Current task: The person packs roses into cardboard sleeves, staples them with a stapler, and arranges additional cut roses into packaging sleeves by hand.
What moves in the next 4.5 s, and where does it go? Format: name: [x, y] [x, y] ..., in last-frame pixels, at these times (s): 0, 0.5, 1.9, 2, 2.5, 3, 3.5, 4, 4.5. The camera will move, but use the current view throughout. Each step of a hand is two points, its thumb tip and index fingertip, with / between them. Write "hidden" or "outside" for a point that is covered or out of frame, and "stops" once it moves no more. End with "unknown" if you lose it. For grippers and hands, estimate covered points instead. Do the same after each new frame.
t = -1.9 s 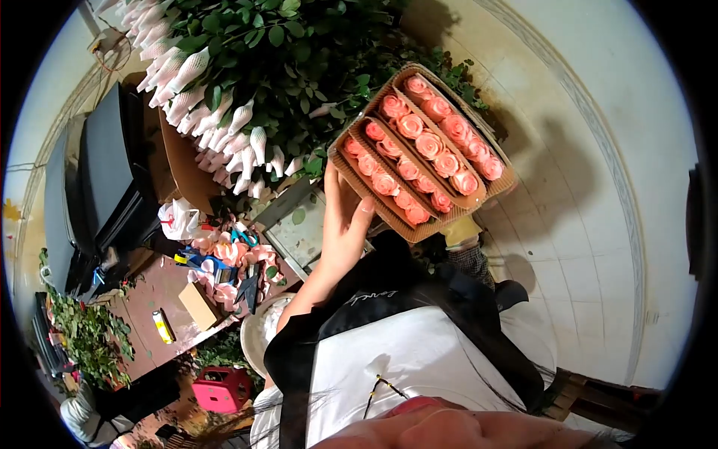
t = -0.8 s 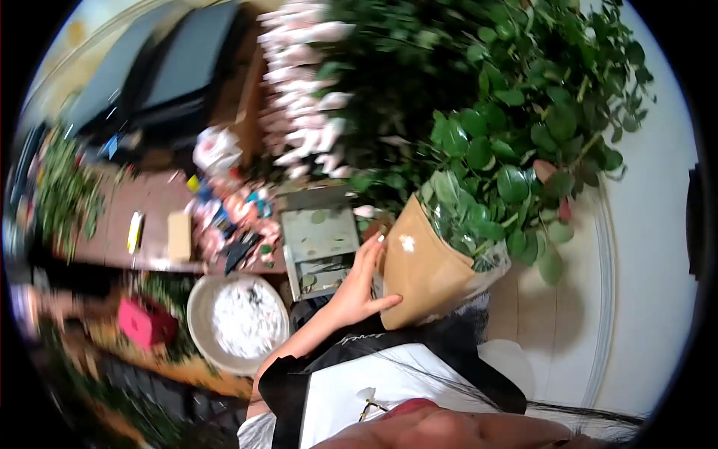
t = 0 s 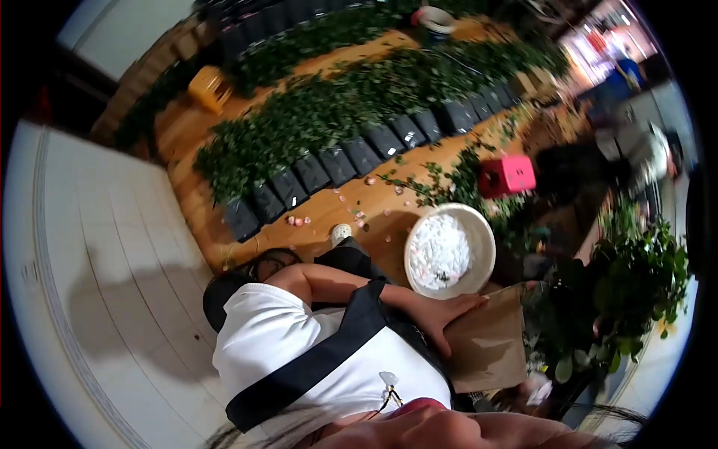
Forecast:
rose bouquet wrapped in brown cardboard: [538, 326] [404, 114] [197, 208] [201, 210] [192, 227] stops
left hand: [438, 355]/[483, 298] [373, 193]/[351, 158] [205, 315]/[207, 321] [202, 315]/[205, 320] [208, 320]/[216, 329] [207, 320]/[212, 328] [208, 315]/[208, 321] [212, 319]/[212, 324] [197, 282]/[194, 280]
right hand: [505, 281]/[488, 269] [390, 125]/[374, 138] [194, 201]/[199, 202] [198, 203]/[201, 205] [230, 209]/[227, 209] [233, 225]/[231, 223] [223, 237]/[223, 236] [242, 192]/[249, 187] [358, 228]/[360, 230]

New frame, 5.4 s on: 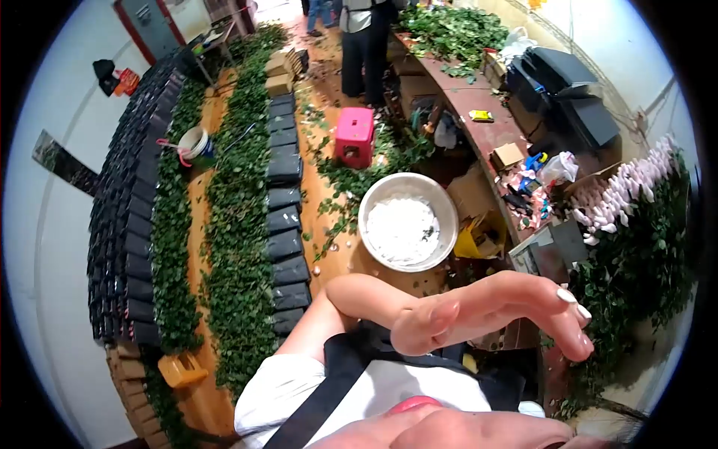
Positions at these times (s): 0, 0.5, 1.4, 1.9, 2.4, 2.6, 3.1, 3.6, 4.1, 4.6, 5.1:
black corrugated sleeve sheet: hidden hidden hidden hidden hidden [605, 94] [581, 75] [617, 87] [646, 164] [610, 194] [630, 202]
left hand: [449, 302]/[572, 293] [588, 354]/[582, 363] [653, 360]/[648, 366] [633, 379]/[641, 380] [567, 281]/[568, 277] [554, 191]/[556, 186] [556, 74]/[562, 70] [605, 84]/[608, 83] [618, 206]/[629, 201] [536, 96]/[534, 93] [622, 173]/[636, 172]
right hand: [463, 322]/[462, 319] [469, 326]/[469, 321] [495, 341]/[495, 337] [482, 386]/[484, 385] [585, 292]/[594, 285] [571, 254]/[576, 249] [576, 247]/[578, 246] [599, 246]/[603, 240] [658, 192]/[661, 187] [627, 242]/[630, 229] [650, 203]/[650, 196]

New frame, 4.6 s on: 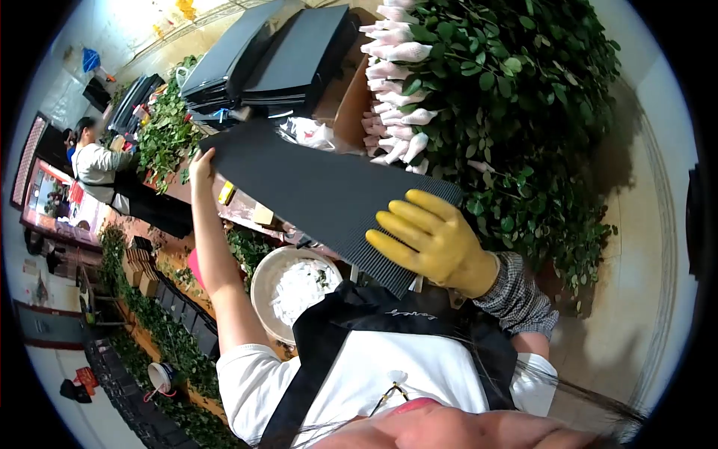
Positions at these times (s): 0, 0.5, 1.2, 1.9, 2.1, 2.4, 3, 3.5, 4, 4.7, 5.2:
black corrugated sleeve sheet: [320, 196] [316, 220] [347, 218] [382, 226] [387, 226] [394, 255] [399, 235] [390, 233] [388, 234] [395, 239] [404, 235]
small brown cardboard divider: hidden hidden hidden hidden hidden hidden [266, 203] [266, 203] [268, 194] [379, 234] [392, 226]
left hand: [212, 147]/[211, 143] [289, 161]/[305, 121] [357, 201]/[355, 178] [385, 239]/[395, 226] [384, 239]/[393, 222] [387, 253]/[388, 233] [386, 253]/[396, 225] [353, 240]/[353, 228] [269, 206]/[255, 193] [377, 230]/[367, 230] [385, 244]/[380, 249]
right hand: [400, 250]/[381, 232] [380, 126]/[373, 106] [393, 229]/[379, 215] [364, 220]/[366, 208] [375, 196]/[375, 183] [368, 222]/[351, 197] [390, 268]/[381, 241] [406, 257]/[395, 222] [405, 256]/[394, 221] [402, 251]/[397, 226] [387, 234]/[384, 222]

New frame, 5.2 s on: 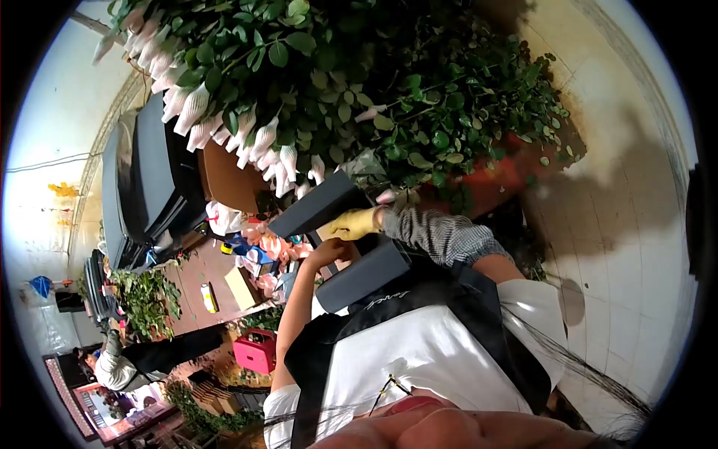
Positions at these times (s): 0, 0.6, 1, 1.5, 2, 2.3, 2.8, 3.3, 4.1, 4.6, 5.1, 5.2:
long-stemmed pink rose: [421, 99] [421, 99] [421, 99] [422, 80] [433, 99] [434, 80] [387, 217] [407, 225] hidden hidden hidden hidden
long-stemmed pink rose: hidden hidden hidden hidden hidden hidden hidden [424, 119] [398, 221] [406, 214] hidden hidden
long-stemmed pink rose: hidden hidden hidden hidden hidden hidden hidden [431, 178] [431, 178] [434, 135] [386, 145] [404, 158]
left hand: [348, 246]/[349, 252] [352, 254]/[348, 245] [351, 254]/[347, 241] [350, 252]/[347, 240] [350, 253]/[348, 239] [349, 252]/[350, 238] [317, 210]/[349, 229] [351, 260]/[349, 246] [349, 255]/[342, 237] stops
right hand: [341, 240]/[331, 231] [414, 116]/[401, 95] [461, 44]/[460, 40] [445, 72]/[446, 67] [442, 97]/[434, 79] [454, 76]/[443, 60] [418, 195]/[410, 193] [432, 122]/[426, 103] [418, 216]/[410, 210] [462, 119]/[458, 107] [428, 130]/[412, 118] [443, 152]/[429, 136]

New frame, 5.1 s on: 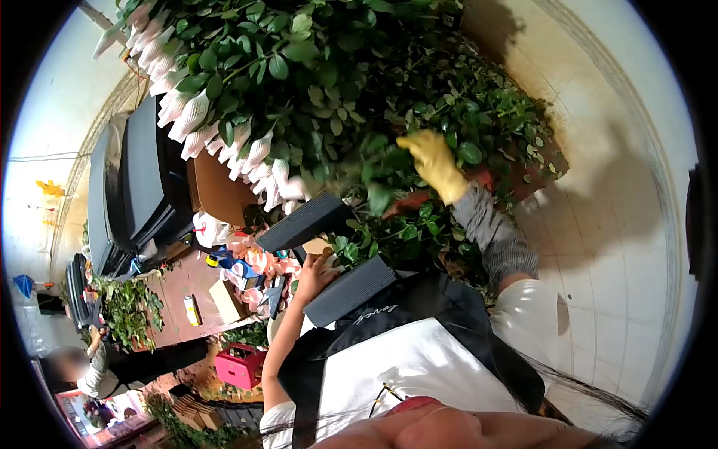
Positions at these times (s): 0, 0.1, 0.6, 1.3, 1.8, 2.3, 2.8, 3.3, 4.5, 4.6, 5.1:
long-stemmed pink rose: [376, 163] [392, 175] [382, 169] hidden hidden hidden hidden hidden hidden hidden hidden
long-stemmed pink rose: hidden hidden [417, 132] [388, 221] [377, 229] [381, 228] stops
long-stemmed pink rose: hidden hidden hidden hidden hidden hidden hidden hidden [419, 127] [417, 122] [428, 107]
right hand: [417, 149]/[403, 137] [430, 171]/[417, 155] [459, 141]/[453, 125] [406, 208]/[401, 206] [398, 221]/[394, 211] [321, 219]/[320, 215] [422, 134]/[415, 124] [421, 137]/[413, 111] [437, 142]/[433, 131] [429, 131]/[427, 119] [460, 77]/[452, 64]

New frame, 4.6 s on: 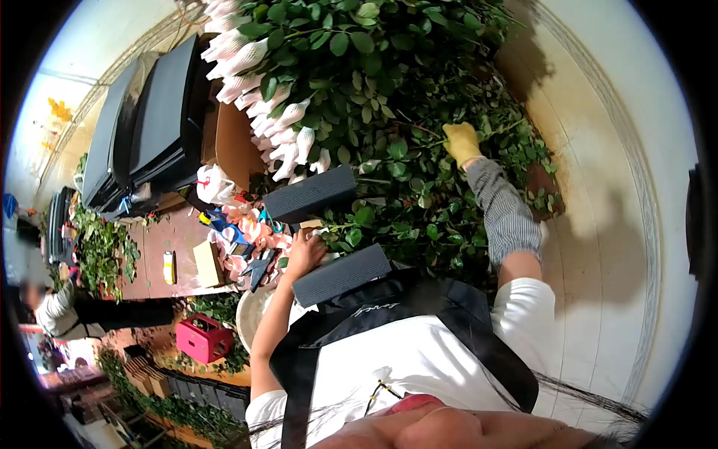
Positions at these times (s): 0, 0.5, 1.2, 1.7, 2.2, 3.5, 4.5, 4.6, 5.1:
long-stemmed pink rose: hidden hidden hidden hidden hidden [379, 226] [363, 228] [372, 225] [356, 225]
long-stemmed pink rose: [435, 135] [451, 122] [391, 216] [386, 213] [386, 213] [386, 213] hidden hidden hidden
long-stemmed pink rose: hidden hidden [428, 161] [428, 161] [444, 141] [373, 202] [338, 203] stops
white foam bud net: hidden hidden hidden hidden hidden [311, 257] [284, 259] hidden hidden
white foam bud net: hidden hidden hidden hidden hidden [317, 249] [317, 249] [317, 248] [292, 263]
left hand: [323, 248]/[318, 238] [324, 249]/[318, 239] [324, 248]/[315, 229] [323, 248]/[313, 229] [324, 251]/[313, 231] [300, 249]/[291, 234] [293, 259]/[291, 260] [309, 252]/[304, 254] [293, 261]/[289, 263]
right hand: [447, 143]/[448, 133] [490, 100]/[485, 87] [409, 212]/[411, 212] [408, 211]/[402, 199] [462, 127]/[459, 126] [401, 208]/[396, 185] [334, 246]/[336, 237] [336, 246]/[337, 238] [328, 236]/[329, 227]

